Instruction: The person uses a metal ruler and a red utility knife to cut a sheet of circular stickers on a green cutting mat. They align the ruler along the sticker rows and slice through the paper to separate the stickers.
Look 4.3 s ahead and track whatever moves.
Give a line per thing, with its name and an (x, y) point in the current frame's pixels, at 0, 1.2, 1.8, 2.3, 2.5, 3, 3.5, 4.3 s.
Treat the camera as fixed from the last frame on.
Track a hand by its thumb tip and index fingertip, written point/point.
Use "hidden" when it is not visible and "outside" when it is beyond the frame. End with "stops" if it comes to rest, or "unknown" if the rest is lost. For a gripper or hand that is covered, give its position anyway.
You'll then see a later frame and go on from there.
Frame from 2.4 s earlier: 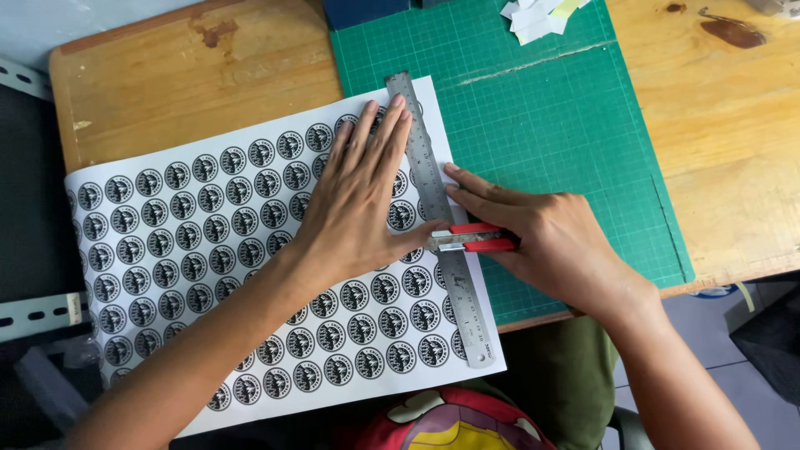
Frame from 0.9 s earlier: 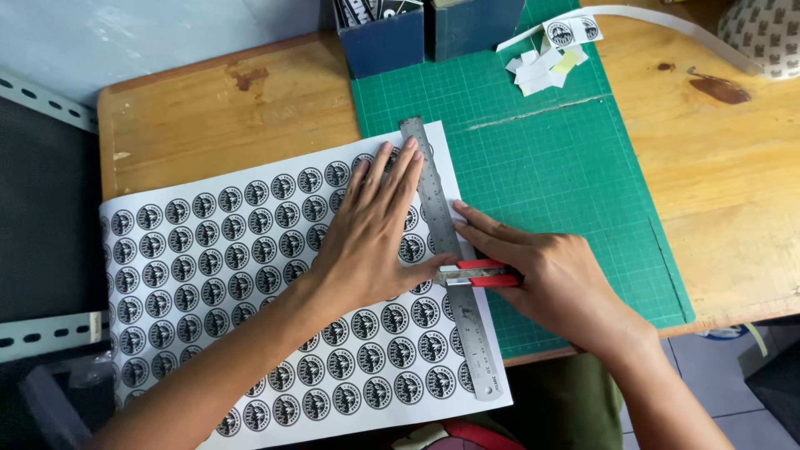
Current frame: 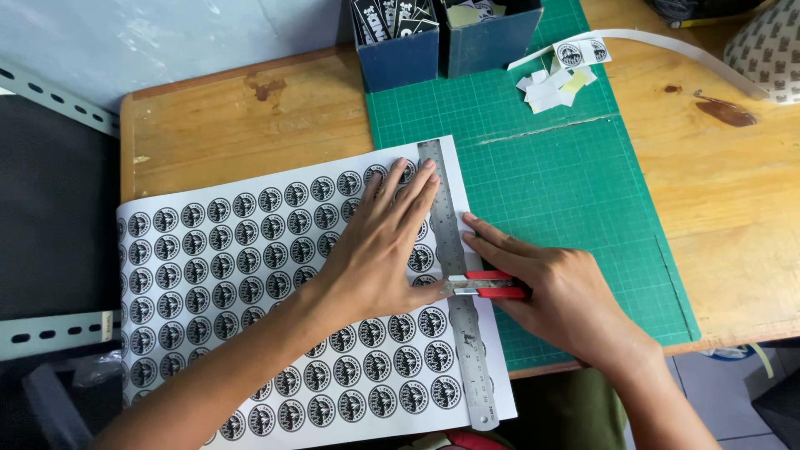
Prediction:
red utility knife: (488, 285) (490, 289) (503, 350) (500, 351) (500, 350) (500, 350) (498, 350) (502, 362)
right hand: (506, 292)/(464, 234) (504, 292)/(470, 235) (493, 361)/(479, 307) (490, 358)/(477, 306) (489, 360)/(477, 305) (487, 356)/(475, 305) (486, 355)/(474, 304) (494, 375)/(479, 317)

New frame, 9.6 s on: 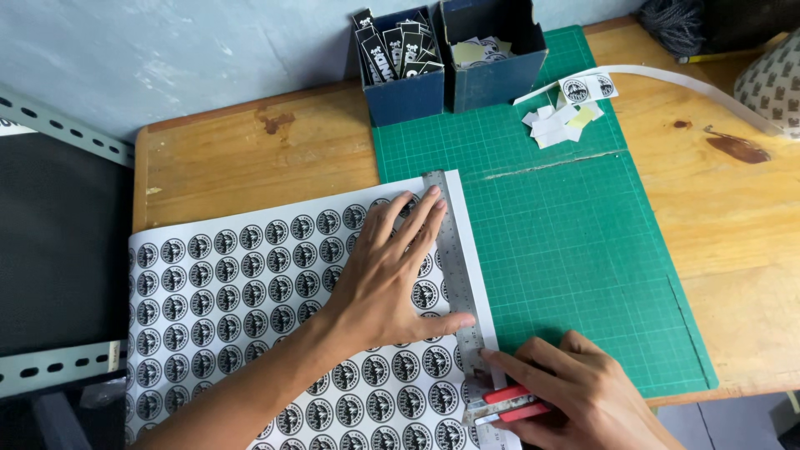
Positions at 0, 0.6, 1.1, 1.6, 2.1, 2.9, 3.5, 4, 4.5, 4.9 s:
red utility knife: (508, 404) (506, 405) (506, 405) (508, 406) (508, 405) (510, 405) (510, 403) (586, 442) outside outside
right hand: (493, 417)/(488, 354) (491, 422)/(484, 357) (492, 423)/(485, 356) (492, 426)/(484, 359) (493, 425)/(490, 356) (499, 424)/(491, 352) (493, 422)/(491, 352) (550, 393)/(539, 367) (518, 447)/(518, 425) outside/(490, 408)

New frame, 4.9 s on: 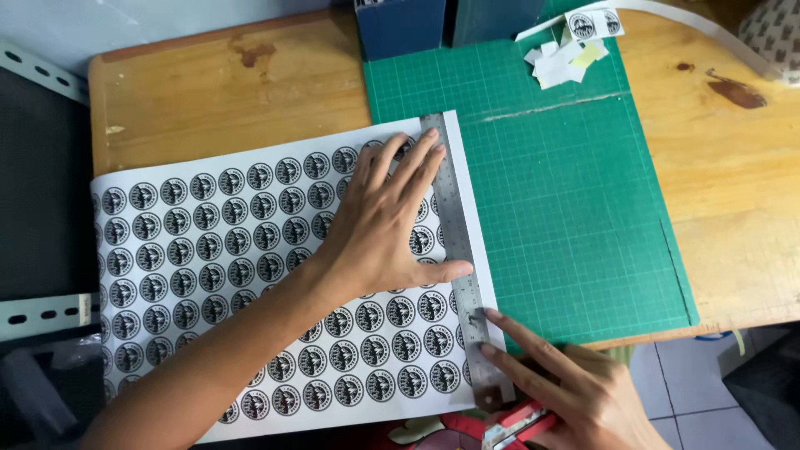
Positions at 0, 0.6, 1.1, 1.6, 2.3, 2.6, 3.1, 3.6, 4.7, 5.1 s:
metal ruler: (460, 262) (460, 260) (457, 253) (453, 220) (448, 213) stops
red utility knife: (519, 426) (522, 416) (515, 406) (508, 346) (506, 341) (502, 333) stops
sheet of circular stickers: (298, 278) (298, 278) (295, 273) (282, 249) (288, 245) stops
left hand: (470, 273)/(439, 148) (469, 265)/(437, 143) (465, 249)/(433, 132) (460, 218)/(429, 103) stops
right hand: (507, 436)/(486, 350) (514, 440)/(488, 342) (494, 415)/(488, 322) (496, 354)/(478, 282) (490, 347)/(477, 273) (509, 307)/(476, 267) (500, 307)/(474, 265) (511, 296)/(476, 265) (500, 307)/(475, 266) (499, 304)/(477, 265)

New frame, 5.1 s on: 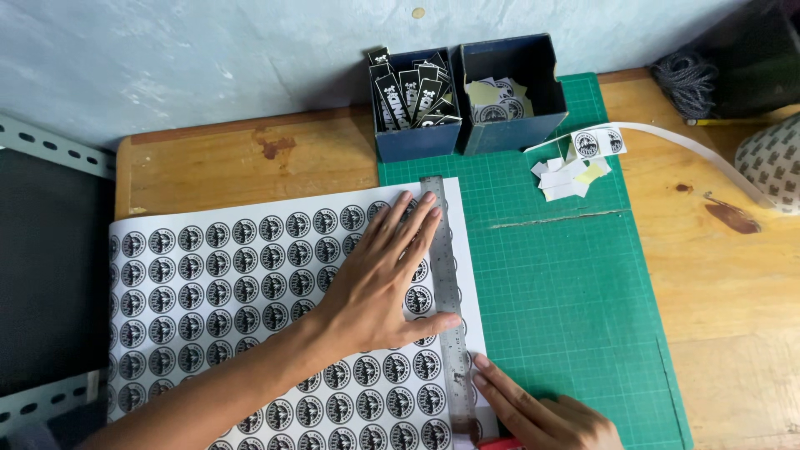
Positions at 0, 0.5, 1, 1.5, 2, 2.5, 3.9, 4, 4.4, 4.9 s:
red utility knife: (499, 446) (500, 446) (500, 447) (501, 446) (501, 447) outside outside outside outside outside
right hand: (498, 417)/(478, 372) (498, 418)/(478, 374) (503, 423)/(479, 375) (508, 417)/(482, 370) (501, 419)/(483, 370) outside/(477, 381) outside/(482, 395) (524, 441)/(493, 397) (548, 442)/(529, 421) outside/(488, 445)

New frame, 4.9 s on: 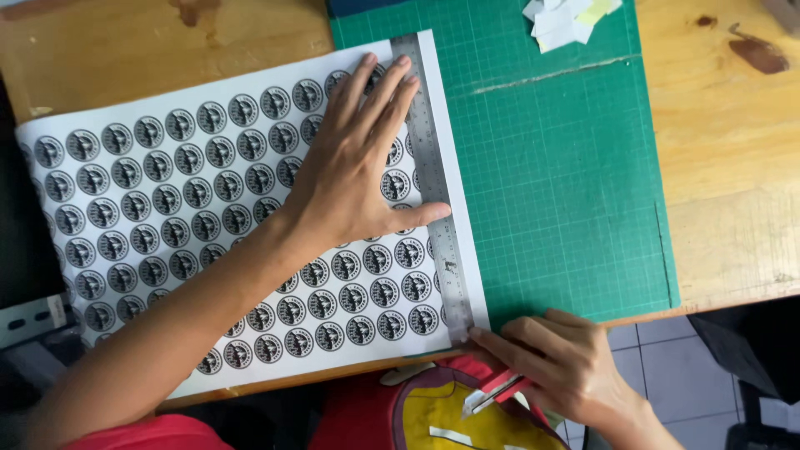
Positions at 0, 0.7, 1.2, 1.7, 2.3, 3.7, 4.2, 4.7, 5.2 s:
metal ruler: (434, 191) (435, 197) (434, 174) (435, 169) (429, 183) stops
red utility knife: (499, 389) (486, 364) (529, 325) (504, 328) (484, 308) (481, 310) (481, 311) (481, 311) (504, 315)
left hand: (453, 214)/(412, 79) (446, 202)/(407, 67) (447, 190)/(409, 61) (450, 188)/(409, 60) (440, 194)/(405, 57) stops
right hand: (507, 361)/(476, 327) (479, 373)/(472, 287) (529, 297)/(507, 265) (516, 304)/(480, 266) (483, 300)/(464, 243) (480, 318)/(463, 243) (479, 311)/(462, 243) (482, 300)/(463, 244) (527, 296)/(483, 249)

